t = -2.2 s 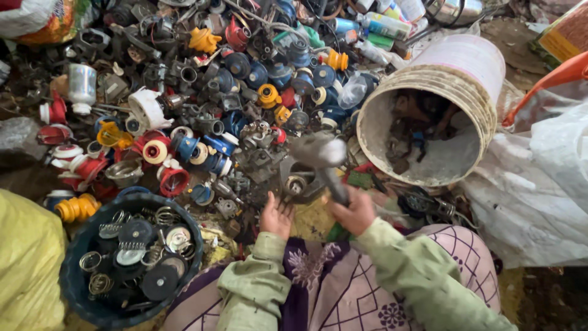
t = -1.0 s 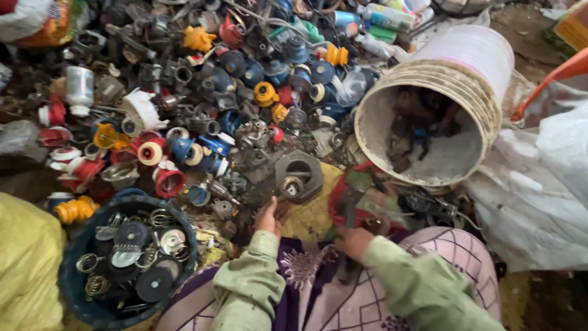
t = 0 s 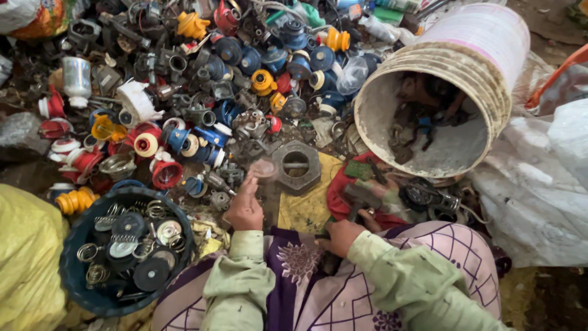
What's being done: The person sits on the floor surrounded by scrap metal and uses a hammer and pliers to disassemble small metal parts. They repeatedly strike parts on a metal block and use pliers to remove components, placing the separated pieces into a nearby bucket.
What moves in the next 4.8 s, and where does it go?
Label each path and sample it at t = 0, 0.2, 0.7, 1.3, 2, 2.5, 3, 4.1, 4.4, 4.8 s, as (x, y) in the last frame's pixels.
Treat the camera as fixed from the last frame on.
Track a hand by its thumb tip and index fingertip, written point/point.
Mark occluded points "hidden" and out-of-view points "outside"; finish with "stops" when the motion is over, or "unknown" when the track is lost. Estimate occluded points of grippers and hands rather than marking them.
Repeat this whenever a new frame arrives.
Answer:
small round metal housing: (263, 169) (278, 176) (281, 191) (296, 202) (295, 216) (303, 216) (303, 205) (296, 212) (306, 198) (301, 199)
left hand: (252, 192)/(258, 182) (262, 190)/(264, 180) (263, 208)/(266, 205) (290, 208)/(277, 195) (294, 212)/(287, 204) (295, 216)/(294, 196) (283, 207)/(280, 203) (299, 215)/(290, 209) (273, 200)/(271, 194) (272, 200)/(271, 195)
right hand: (317, 243)/(331, 235) (316, 235)/(324, 224) (324, 190)/(323, 181) (305, 211)/(309, 203) (306, 221)/(309, 207) (306, 219)/(310, 209) (312, 207)/(314, 202) (310, 212)/(310, 206) (319, 199)/(312, 197) (316, 200)/(308, 198)

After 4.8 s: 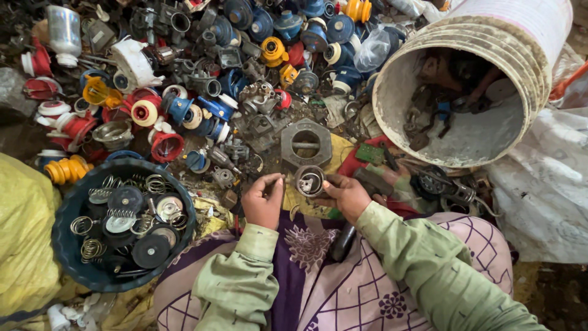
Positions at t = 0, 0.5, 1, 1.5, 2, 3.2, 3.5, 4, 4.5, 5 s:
small round metal housing: (310, 181) (309, 182) (293, 187) (288, 200) (294, 201) (234, 215) (242, 219) (240, 211) (247, 204) (256, 208)
left hand: (280, 180)/(280, 176) (280, 181)/(279, 176) (270, 177)/(288, 179) (259, 173)/(292, 176) (265, 174)/(298, 179) (196, 222)/(222, 200) (203, 220)/(228, 201) (197, 213)/(230, 193) (208, 201)/(237, 184) (218, 199)/(246, 192)
right hand: (324, 182)/(316, 180) (324, 183)/(315, 181) (311, 201)/(308, 183) (310, 196)/(310, 184) (308, 201)/(308, 191) (363, 184)/(368, 153) (442, 152)/(409, 144) (301, 221)/(294, 211) (277, 208)/(283, 203) (337, 166)/(332, 162)

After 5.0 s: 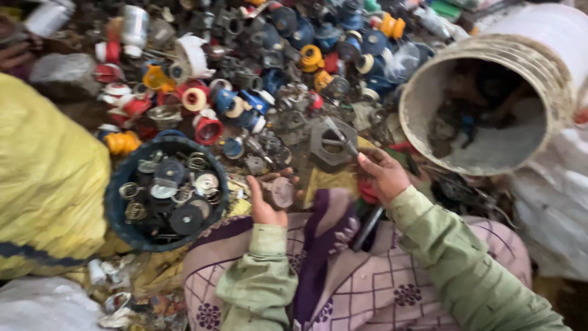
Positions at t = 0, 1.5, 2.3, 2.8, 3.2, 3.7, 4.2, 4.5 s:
small round metal housing: (282, 192) (282, 178) (288, 175) (288, 175) (285, 178) (285, 180) (285, 180) (288, 183)
dark-handled screwdriver: (347, 144) (330, 183) (320, 186) (320, 187) (318, 199) (319, 200) (323, 207) (324, 197)
left hand: (249, 180)/(275, 177) (252, 155)/(280, 161) (267, 154)/(289, 161) (268, 154)/(290, 163) (262, 158)/(292, 168) (267, 159)/(293, 169) (256, 165)/(294, 171) (261, 165)/(298, 171)
right hand: (362, 161)/(356, 157) (331, 192)/(330, 173) (325, 197)/(324, 180) (325, 199)/(324, 180) (322, 206)/(322, 194) (320, 211)/(321, 189) (325, 198)/(314, 211) (325, 206)/(322, 190)

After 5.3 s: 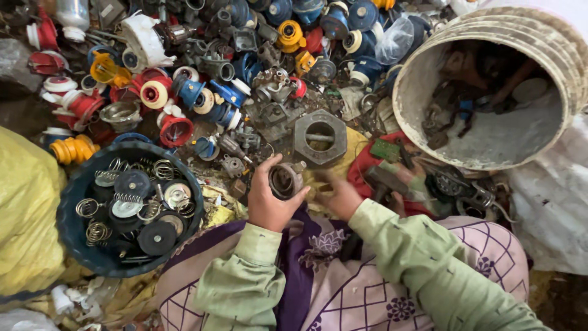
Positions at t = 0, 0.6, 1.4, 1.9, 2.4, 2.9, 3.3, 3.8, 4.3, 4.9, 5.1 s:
small round metal housing: (285, 180) (260, 168) (365, 158) (369, 165) (358, 162) (354, 166) (358, 167) (354, 170) (326, 172) (352, 167) (350, 167)
red-handled pliers: hidden hidden hidden (257, 180) (196, 150) (305, 244) (325, 249) (330, 233) (308, 227) (312, 247) (335, 254)
left hand: (306, 188)/(275, 156) (255, 168)/(257, 165) (271, 196)/(262, 196) (266, 183)/(259, 193) (219, 161)/(206, 148) (296, 260)/(312, 228) (329, 260)/(329, 252) (336, 249)/(337, 242) (315, 246)/(305, 236) (305, 285)/(316, 250) (319, 293)/(331, 262)
right hand: (313, 194)/(314, 169) (350, 181)/(350, 171) (382, 148)/(349, 148) (379, 151)/(359, 156) (369, 153)/(353, 140) (366, 148)/(351, 140) (370, 147)/(355, 139) (366, 151)/(347, 144) (338, 165)/(325, 167) (377, 142)/(361, 151) (372, 144)/(353, 153)

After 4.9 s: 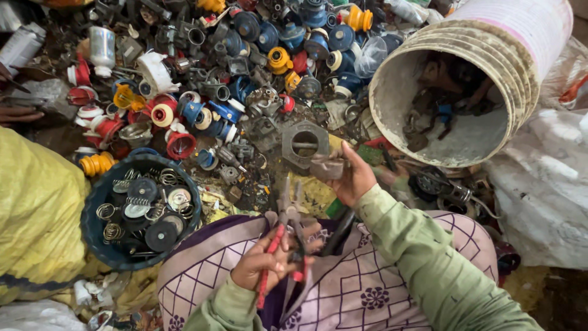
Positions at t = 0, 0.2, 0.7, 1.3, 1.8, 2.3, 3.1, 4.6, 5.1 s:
small round metal housing: (327, 168) (326, 169) (334, 175) (332, 180) (331, 182) (315, 177) (318, 171) (298, 151) (342, 159)
red-handled pliers: (286, 237) (306, 243) (307, 241) (306, 243) (302, 240) (291, 234) (292, 233) (285, 190) (320, 208)
left hand: (279, 271)/(289, 240) (291, 278)/(302, 251) (294, 278)/(304, 254) (300, 276)/(312, 252) (298, 276)/(306, 254) (284, 270)/(295, 236) (281, 274)/(294, 240) (294, 204)/(291, 179) (322, 226)/(323, 201)
right hand: (348, 144)/(334, 153) (344, 147)/(328, 156) (343, 148)/(327, 153) (337, 151)/(322, 160) (336, 155)/(317, 168) (328, 172)/(311, 154) (332, 153)/(312, 167) (337, 154)/(342, 148) (352, 149)/(343, 150)

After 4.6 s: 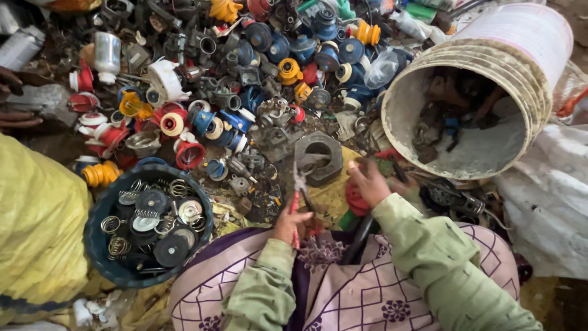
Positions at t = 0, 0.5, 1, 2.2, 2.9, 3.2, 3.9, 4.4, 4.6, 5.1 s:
small round metal housing: (312, 163) (357, 171) (353, 169) (339, 179) (314, 172) (332, 179) (302, 179) (319, 171) (327, 164) (324, 175)
red-handled pliers: (300, 202) (333, 221) (328, 219) (320, 229) (303, 216) (308, 222) (293, 219) (304, 216) (309, 201) (298, 201)
left hand: (309, 216)/(304, 190) (336, 239)/(336, 213) (330, 231)/(329, 206) (333, 242)/(331, 228) (312, 219)/(315, 221) (311, 218)/(330, 218) (298, 210)/(310, 212) (317, 220)/(313, 217) (310, 215)/(307, 209) (303, 204)/(293, 205)
right hand: (351, 166)/(354, 160) (367, 161)/(357, 162) (363, 165)/(358, 161) (344, 169)/(346, 158) (347, 167)/(367, 142) (346, 170)/(336, 168) (365, 130)/(415, 105) (444, 94)/(355, 99) (398, 156)/(381, 157) (357, 200)/(364, 188)

